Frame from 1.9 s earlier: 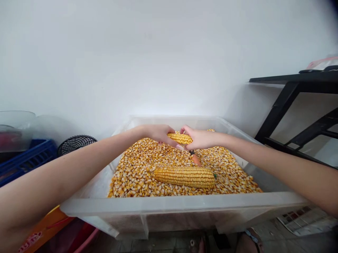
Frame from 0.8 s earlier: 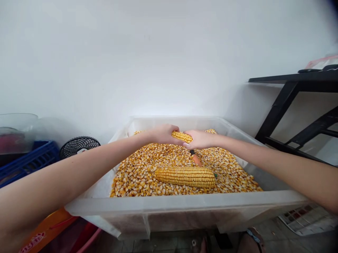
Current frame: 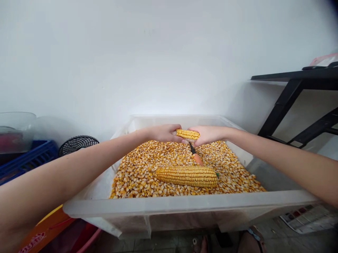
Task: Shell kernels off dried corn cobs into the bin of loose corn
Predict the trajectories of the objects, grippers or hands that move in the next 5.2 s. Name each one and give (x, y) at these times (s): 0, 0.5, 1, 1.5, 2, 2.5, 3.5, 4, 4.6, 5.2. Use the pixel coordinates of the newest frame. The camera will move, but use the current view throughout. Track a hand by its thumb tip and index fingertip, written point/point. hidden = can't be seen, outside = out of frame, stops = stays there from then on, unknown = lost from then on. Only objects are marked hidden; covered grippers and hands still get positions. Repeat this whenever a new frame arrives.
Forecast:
partly shelled yellow corn cob: (187, 134) (187, 135) (184, 134) (180, 139) (181, 138) (181, 137) (182, 139) (183, 136) stops
left hand: (185, 144)/(182, 137) (184, 144)/(182, 137) (183, 141)/(183, 135) (181, 149)/(178, 140) (178, 146)/(177, 138) (175, 146)/(175, 136) (180, 150)/(181, 141) (175, 144)/(172, 138) (174, 146)/(173, 139) (177, 144)/(178, 135)
right hand: (196, 146)/(189, 140) (196, 145)/(189, 140) (191, 144)/(187, 138) (187, 147)/(184, 138) (186, 145)/(184, 138) (180, 146)/(179, 138) (179, 150)/(183, 138) (185, 146)/(178, 133) (182, 144)/(177, 133) (178, 142)/(177, 131)

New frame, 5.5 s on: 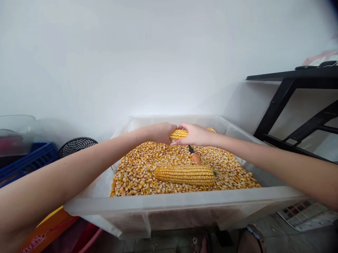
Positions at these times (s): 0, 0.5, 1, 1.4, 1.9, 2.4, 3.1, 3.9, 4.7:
partly shelled yellow corn cob: (179, 134) (179, 139) (178, 141) (177, 139) (177, 141) (179, 140) (180, 144) (180, 142) (179, 141)
left hand: (173, 144)/(178, 133) (172, 147)/(178, 136) (169, 148)/(175, 139) (170, 146)/(177, 136) (170, 151)/(176, 140) (185, 147)/(177, 138) (187, 155)/(178, 137) (185, 154)/(179, 136) (180, 150)/(179, 136)
right hand: (175, 144)/(175, 130) (174, 148)/(171, 134) (177, 151)/(170, 137) (175, 150)/(170, 133) (175, 151)/(168, 136) (173, 135)/(168, 135) (175, 136)/(167, 135) (175, 135)/(167, 135) (174, 141)/(168, 134)

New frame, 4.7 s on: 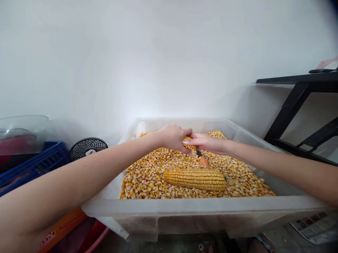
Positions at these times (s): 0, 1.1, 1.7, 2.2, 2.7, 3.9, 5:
partly shelled yellow corn cob: (189, 143) (186, 139) (184, 140) (181, 141) (185, 142) (186, 142) (187, 140)
left hand: (190, 153)/(188, 139) (183, 146)/(185, 135) (180, 150)/(178, 138) (174, 147)/(182, 139) (177, 148)/(180, 139) (178, 148)/(182, 139) (180, 147)/(176, 140)
right hand: (185, 144)/(177, 136) (190, 148)/(184, 142) (183, 149)/(182, 140) (186, 151)/(180, 139) unknown

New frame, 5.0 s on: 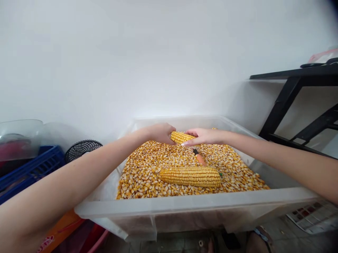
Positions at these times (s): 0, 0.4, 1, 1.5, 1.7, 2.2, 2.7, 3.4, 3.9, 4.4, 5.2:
left hand: (175, 146)/(172, 139) (172, 146)/(172, 143) (172, 148)/(169, 145) stops
right hand: (186, 146)/(180, 141) (184, 154)/(179, 140) (182, 149)/(175, 142) (179, 153)/(178, 142) (176, 152)/(180, 145) (176, 152)/(179, 147) (184, 156)/(177, 137) (186, 150)/(180, 141) (185, 154)/(177, 140) (185, 154)/(177, 138) (183, 145)/(183, 135)

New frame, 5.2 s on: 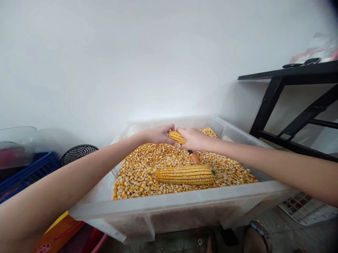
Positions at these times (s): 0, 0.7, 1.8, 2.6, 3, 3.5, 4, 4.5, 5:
left hand: (178, 146)/(175, 135) (176, 142)/(173, 138) (171, 139)/(167, 132) (174, 149)/(174, 142) (174, 146)/(172, 138) (169, 143)/(169, 136) (170, 142)/(168, 136) (170, 144)/(168, 137) (167, 146)/(168, 139)
right hand: (176, 145)/(177, 136) (181, 140)/(180, 133) (180, 143)/(179, 135) (173, 143)/(173, 145) (173, 148)/(175, 137) (174, 145)/(172, 133) (174, 144)/(172, 135) (173, 146)/(172, 136) (178, 151)/(171, 138)

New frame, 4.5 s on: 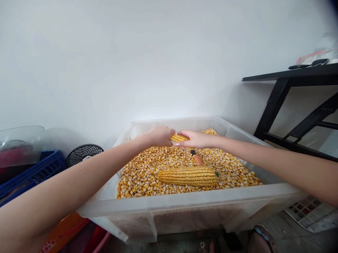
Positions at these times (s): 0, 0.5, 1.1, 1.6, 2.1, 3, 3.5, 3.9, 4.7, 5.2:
partly shelled yellow corn cob: (180, 139) (179, 141) (179, 139) (178, 129) (177, 129) (175, 129) (173, 131) (171, 139) (170, 139) (175, 129)
left hand: (173, 145)/(171, 138) (170, 146)/(171, 140) (170, 145)/(171, 139) (172, 141)/(170, 138) (173, 142)/(170, 139) (167, 140)/(171, 134) (165, 141)/(169, 136) (163, 146)/(167, 141) (165, 144)/(164, 140) (175, 141)/(171, 137)
right hand: (176, 147)/(175, 136) (181, 151)/(174, 139) (176, 149)/(174, 138) (179, 132)/(176, 127) (181, 130)/(176, 126) (181, 134)/(178, 132) (182, 136)/(177, 136) (181, 149)/(173, 146) (175, 149)/(170, 145) (179, 126)/(181, 131)

